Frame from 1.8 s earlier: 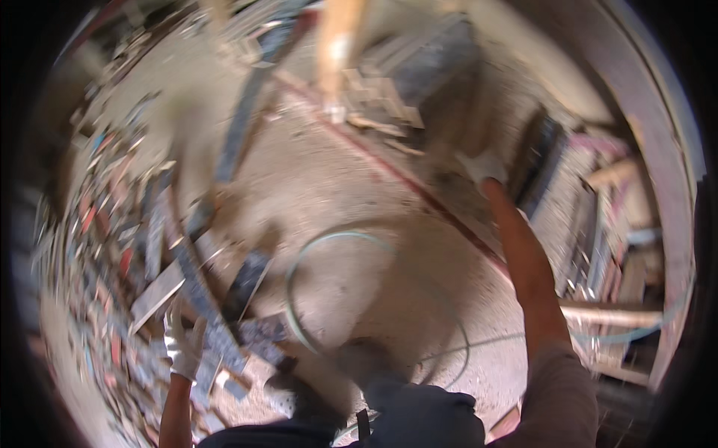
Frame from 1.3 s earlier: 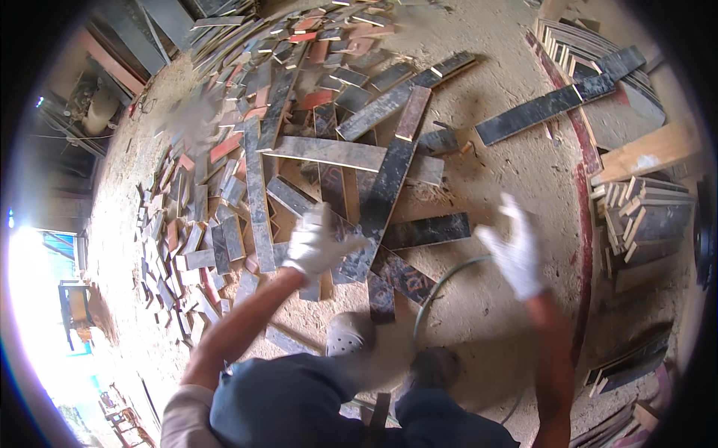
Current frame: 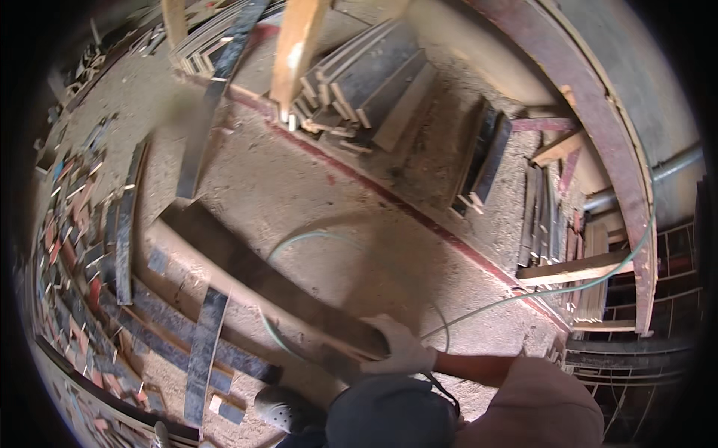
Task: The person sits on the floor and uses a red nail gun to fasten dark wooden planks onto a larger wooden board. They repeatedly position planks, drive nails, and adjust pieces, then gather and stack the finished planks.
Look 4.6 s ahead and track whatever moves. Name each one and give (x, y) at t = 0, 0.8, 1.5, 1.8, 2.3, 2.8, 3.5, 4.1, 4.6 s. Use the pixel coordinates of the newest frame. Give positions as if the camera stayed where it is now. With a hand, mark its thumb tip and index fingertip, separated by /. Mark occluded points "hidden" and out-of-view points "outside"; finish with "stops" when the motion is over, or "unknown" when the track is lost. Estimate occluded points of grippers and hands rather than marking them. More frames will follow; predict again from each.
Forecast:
long dark planks: (269, 286) (408, 218) hidden hidden hidden hidden (463, 138) hidden hidden
dark wooden plank: (204, 353) (204, 353) (156, 323) (68, 335) (73, 322) (126, 340) (152, 312) (469, 132) hidden
long black plank: (211, 101) (211, 101) (227, 90) (171, 152) (117, 241) (140, 316) (201, 287) (497, 148) hidden
mottled dark plank: (127, 224) (127, 224) (127, 224) (127, 224) (127, 224) (125, 284) hidden hidden hidden
dark plank with red markings: (163, 345) (163, 345) (163, 345) (163, 345) (163, 345) (165, 324) (172, 286) hidden hidden
dark plank with red markings: (185, 328) (185, 328) (185, 328) (185, 328) (185, 328) (185, 328) (193, 292) hidden hidden
left hand: (156, 403)/(147, 399) (384, 333)/(339, 264) (209, 366)/(182, 364) (102, 354)/(95, 368) (110, 342)/(103, 354) (214, 354)/(177, 379) (271, 378)/(244, 357) (462, 157)/(412, 143) (163, 418)/(143, 411)
right hand: (364, 367)/(359, 321) (386, 237)/(400, 219) (198, 147)/(237, 122) (156, 189)/(188, 172) (113, 272)/(136, 218) (221, 344)/(194, 298) (259, 371)/(245, 306) (461, 146)/(474, 137) (466, 351)/(469, 364)

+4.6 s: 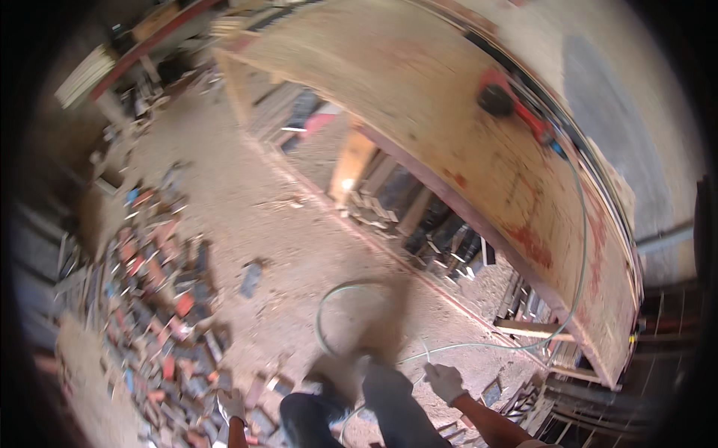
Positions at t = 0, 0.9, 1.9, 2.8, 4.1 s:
red nail gun: (514, 106) (507, 120) hidden hidden (567, 243)
stack of black planks: hidden (91, 68) (91, 68) (91, 68) (72, 99)
left hand: (235, 388)/(217, 383) outside (165, 346)/(169, 357) (63, 150)/(63, 159) (103, 70)/(106, 82)
right hand: (424, 368)/(429, 376) (521, 168)/(527, 141) (278, 124)/(296, 141) (154, 35)/(158, 50) (96, 100)/(101, 117)

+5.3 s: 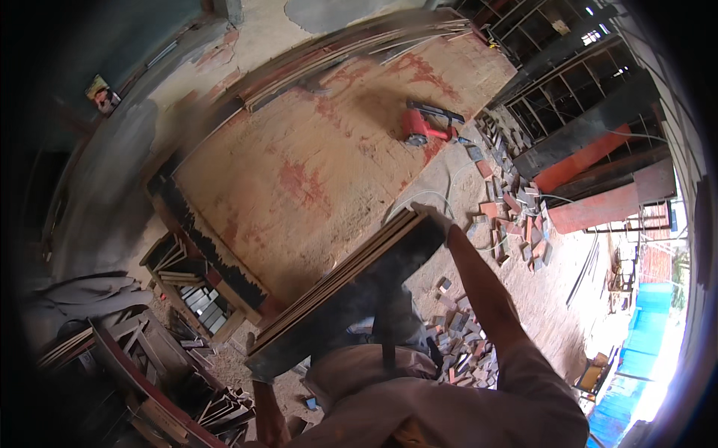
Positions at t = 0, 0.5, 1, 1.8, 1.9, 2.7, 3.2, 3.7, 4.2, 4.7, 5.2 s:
red nail gun: (429, 123) (429, 123) (431, 132) (468, 96) stops
stack of black planks: (348, 291) (354, 192) (339, 185) (351, 128) (353, 120) (379, 103) stops
black plank: hidden hidden hidden hidden hidden (442, 107) (423, 128) hidden hidden hidden hidden
black plank: hidden hidden hidden hidden hidden (402, 86) (395, 89) (448, 88) (423, 109) (479, 59) (479, 59)
black plank: hidden hidden hidden hidden hidden hidden hidden (378, 102) (375, 100) (446, 70) (456, 94)
left hand: (245, 335)/(269, 329) (348, 278)/(323, 275) (359, 255)/(338, 250) (338, 195)/(300, 196) (355, 186)/(307, 173) (426, 120)/(435, 133) (376, 168)/(347, 133) (428, 125)/(413, 133) (364, 171)/(338, 135) (438, 96)/(432, 106) (443, 100)/(454, 112)
right hand: (411, 203)/(403, 215) (354, 116)/(359, 123) (428, 156)/(432, 134) (446, 126)/(451, 118) (443, 135)/(449, 127) (445, 131)/(444, 131) (412, 179)/(407, 183) (418, 151)/(416, 148) (414, 164)/(407, 167) (436, 118)/(432, 116) (472, 108)/(441, 120)

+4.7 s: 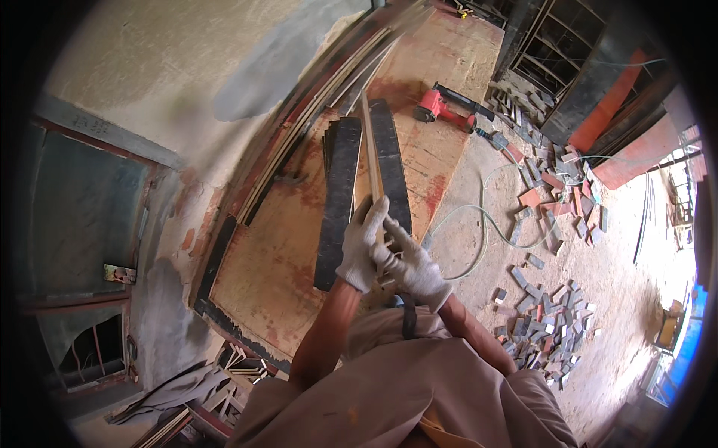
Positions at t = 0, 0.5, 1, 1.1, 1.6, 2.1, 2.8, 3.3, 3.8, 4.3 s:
black plank: (371, 168) (401, 184) (403, 189) (400, 188) (384, 166) hidden hidden hidden hidden hidden
black plank: (339, 202) (339, 202) (339, 202) (339, 202) (341, 188) (392, 174) (391, 145) stops
black plank: hidden hidden hidden hidden hidden (340, 191) (353, 188) (378, 172) (421, 159) (420, 169)
left hand: (379, 200)/(384, 201) (395, 186)/(415, 191) (401, 204)/(388, 189) (393, 223)/(369, 202) (350, 244)/(334, 240) (386, 211)/(354, 205) (359, 200)/(364, 209) (370, 187)/(385, 188) (352, 264)/(310, 239) (348, 266)/(307, 245)
right hand: (375, 250)/(386, 218) (423, 201)/(400, 215) (418, 241)/(410, 252) (414, 250)/(405, 260) (381, 251)/(384, 243) (410, 240)/(408, 240) (361, 250)/(365, 227) (394, 223)/(391, 205) (425, 236)/(433, 210) (423, 242)/(435, 216)

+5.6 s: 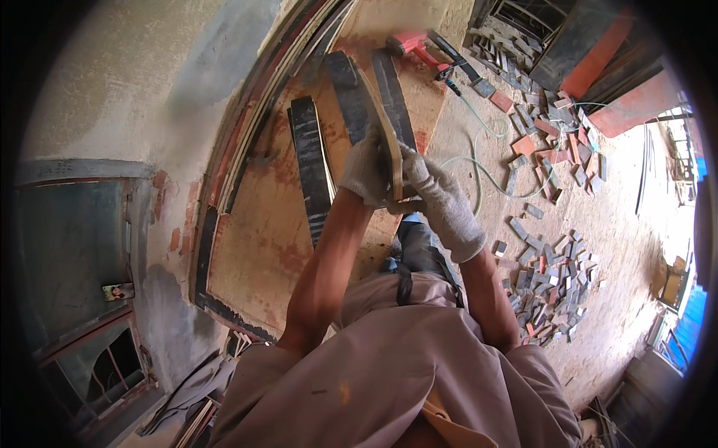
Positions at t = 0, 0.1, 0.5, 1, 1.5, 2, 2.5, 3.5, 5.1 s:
black plank: (383, 129) (384, 127) (391, 126) (361, 113) (356, 117) stops
black plank: (309, 168) (309, 168) (309, 168) (315, 158) (332, 147) (340, 155) (326, 154) (389, 108) hidden
black plank: hidden hidden hidden hidden hidden hidden (304, 163) (310, 174) (393, 109)
left hand: (374, 127)/(396, 137) (382, 124)/(401, 135) (380, 135)/(390, 139) (350, 218)/(302, 208) (350, 215)/(321, 200) (338, 218)/(319, 204) (340, 189)/(333, 190) (329, 197)/(328, 198) (344, 234)/(316, 228)
right hand: (411, 162)/(395, 150) (412, 156)/(396, 145) (399, 182)/(402, 181) (374, 195)/(373, 199) (354, 225)/(381, 198) (348, 236)/(365, 225) (337, 233)/(344, 213) (354, 219)/(356, 196) (389, 178)/(407, 156)

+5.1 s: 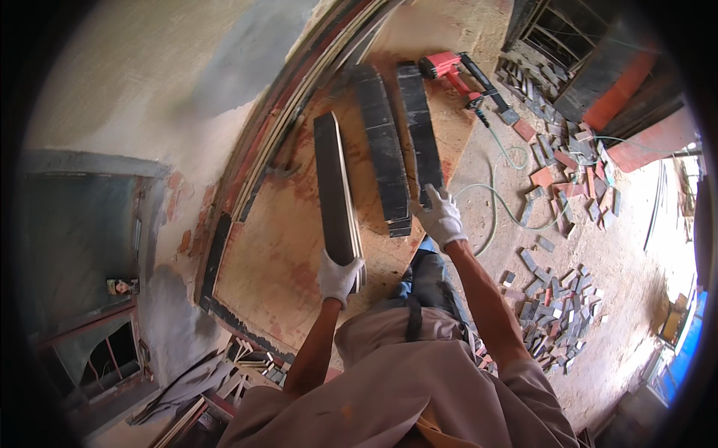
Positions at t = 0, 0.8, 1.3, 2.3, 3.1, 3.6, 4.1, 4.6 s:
black plank: (334, 193) (369, 180) (422, 137) hidden hidden hidden hidden hidden
black plank: hidden (332, 185) (337, 193) (422, 143) stops
black plank: hidden hidden hidden (336, 196) (346, 192) (386, 145) (383, 149) (383, 149)
black plank: hidden hidden hidden hidden hidden (337, 187) (340, 204) (335, 209)
left hand: (359, 259)/(332, 249) (363, 244)/(347, 226) (364, 268)/(326, 253) (370, 268)/(329, 252) (379, 256)/(368, 239) (380, 246)/(341, 229) (370, 268)/(355, 263) (325, 235)/(348, 236)
right hand: (411, 208)/(431, 186) (392, 241)/(395, 208) (419, 188)/(440, 166) (417, 193)/(436, 160) (359, 241)/(354, 223) (404, 187)/(410, 164) (385, 261)/(390, 243) (362, 242)/(354, 222)

